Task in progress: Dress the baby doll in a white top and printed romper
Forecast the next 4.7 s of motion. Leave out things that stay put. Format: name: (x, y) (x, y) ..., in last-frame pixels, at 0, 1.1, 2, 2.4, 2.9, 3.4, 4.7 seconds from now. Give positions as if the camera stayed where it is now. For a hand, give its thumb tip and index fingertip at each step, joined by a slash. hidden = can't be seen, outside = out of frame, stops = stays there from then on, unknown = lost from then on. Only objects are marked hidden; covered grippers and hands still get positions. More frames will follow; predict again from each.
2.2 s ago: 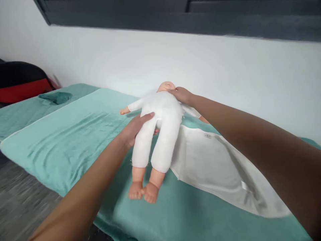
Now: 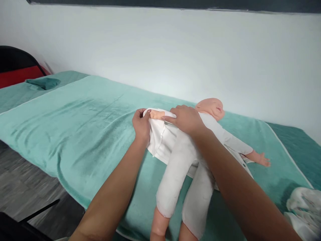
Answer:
baby doll: (198, 151) (194, 150) (197, 143) (196, 141) (194, 148) (192, 146) (174, 138)
white printed baby top: (173, 142) (173, 137) (174, 134) (178, 129) (183, 139) (180, 138) (195, 145)
left hand: (150, 111)/(149, 112) (171, 115)/(170, 120) (182, 110)/(181, 117) (199, 98)/(197, 104) (216, 123)/(211, 125) (216, 114)/(214, 112) (208, 133)/(210, 130)
right hand: (163, 115)/(172, 118) (175, 116)/(172, 116) (222, 133)/(222, 129) (229, 129)/(226, 122) (217, 132)/(216, 122) (214, 131)/(216, 129) (268, 135)/(272, 138)

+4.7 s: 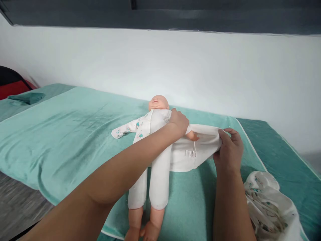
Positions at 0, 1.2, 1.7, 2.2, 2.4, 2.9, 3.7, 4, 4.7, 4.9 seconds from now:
baby doll: (154, 139) (160, 145) (160, 145) (160, 145) (160, 145) (160, 145) (160, 145) (160, 145) (163, 137) (163, 137)
white printed baby top: (177, 144) (159, 133) (158, 133) (161, 135) (162, 136) (162, 136) (162, 136) (162, 136) (165, 131) (165, 130)
left hand: (181, 132)/(182, 129) (121, 133)/(121, 123) (108, 128)/(113, 118) (110, 132)/(116, 122) (115, 140)/(122, 128) (142, 163)/(147, 149) (136, 157)/(140, 156) (140, 136)/(144, 132) (144, 128)/(146, 126) (142, 131)/(143, 129)
right hand: (219, 129)/(225, 131) (170, 149)/(165, 137) (167, 146)/(160, 135) (169, 171)/(167, 156) (175, 171)/(178, 163) (181, 166)/(181, 164) (181, 173)/(183, 171) (192, 146)/(191, 147) (198, 128)/(187, 127) (206, 128)/(200, 124)

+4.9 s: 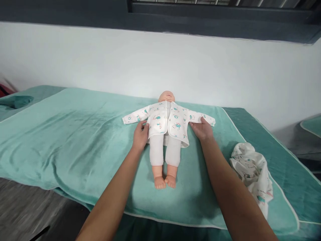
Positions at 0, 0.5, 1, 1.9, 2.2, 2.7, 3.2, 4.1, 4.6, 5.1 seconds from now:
white printed baby pants: (253, 174) (253, 174) (253, 174) (241, 171) (173, 180) (146, 177) hidden hidden outside (146, 203)
left hand: (148, 123)/(148, 121) (142, 131)/(143, 130) (148, 140)/(144, 132) (142, 153)/(144, 148) (152, 187)/(157, 167) (137, 167)/(144, 147) unknown
right hand: (201, 116)/(196, 112) (205, 150)/(208, 143) (180, 143)/(184, 136) (234, 172)/(238, 167) (204, 182)/(194, 163) (187, 160)/(183, 152) unknown

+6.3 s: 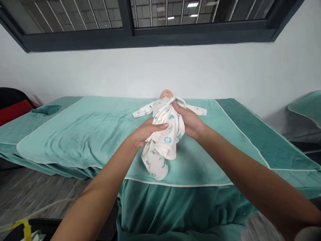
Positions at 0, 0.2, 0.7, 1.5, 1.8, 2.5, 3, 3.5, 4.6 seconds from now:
white printed baby pants: (164, 137) (163, 144) (168, 159) (169, 139) (167, 135) (161, 138) (163, 131) (164, 131) (169, 137)
left hand: (170, 121)/(171, 122) (168, 123)/(168, 122) (172, 144)/(172, 144) (179, 119)/(176, 120) (174, 115)/(170, 116) (159, 123)/(158, 122) (166, 110)/(162, 114) (165, 114)/(164, 119) (166, 125)/(167, 130)
right hand: (172, 99)/(165, 105) (172, 118)/(166, 119) (178, 143)/(176, 141) (183, 122)/(183, 123) (181, 116)/(181, 118) (157, 125)/(162, 125) (169, 111)/(171, 113) (171, 109)/(170, 114) (165, 125)/(166, 125)

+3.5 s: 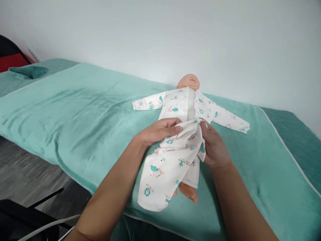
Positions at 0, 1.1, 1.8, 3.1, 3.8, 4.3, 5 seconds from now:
white printed baby pants: (173, 159) (179, 177) (181, 190) (168, 181) (175, 179) (175, 171) (179, 171)
left hand: (184, 128)/(178, 132) (182, 158)/(180, 162) (160, 184)/(157, 190) (156, 163)/(153, 153) (162, 169)/(169, 162) (154, 142)/(154, 147) (167, 179)/(160, 191)
right hand: (200, 120)/(192, 125) (178, 146)/(179, 145) (175, 159)/(180, 155) (176, 177)/(171, 158) (181, 152)/(185, 153) (182, 147)/(183, 149) (181, 149)/(181, 145)

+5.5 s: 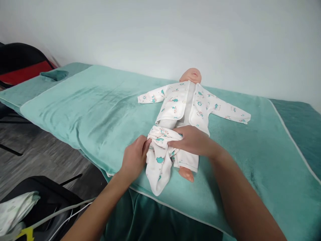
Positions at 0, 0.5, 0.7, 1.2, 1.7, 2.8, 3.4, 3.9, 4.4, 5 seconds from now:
white printed baby pants: (168, 153) (170, 159) (170, 159) (168, 149) (169, 147) (173, 141) (171, 151) (173, 149) (171, 144) (176, 147)
left hand: (151, 142)/(147, 149) (158, 165)/(161, 157) (158, 157)/(164, 152) (150, 131)/(151, 136) (149, 131)/(149, 136) (153, 126)/(153, 129) (155, 149)/(154, 152) (155, 145)/(153, 149) (152, 154)/(153, 151) (154, 148)/(157, 147)
right hand: (168, 142)/(173, 143) (174, 155)/(172, 147) (176, 156)/(173, 148) (175, 139)/(170, 137) (173, 137)/(172, 134) (178, 128)/(178, 131) (166, 148)/(169, 136) (173, 138)/(175, 140) (175, 133)/(172, 130) (176, 133)/(179, 129)

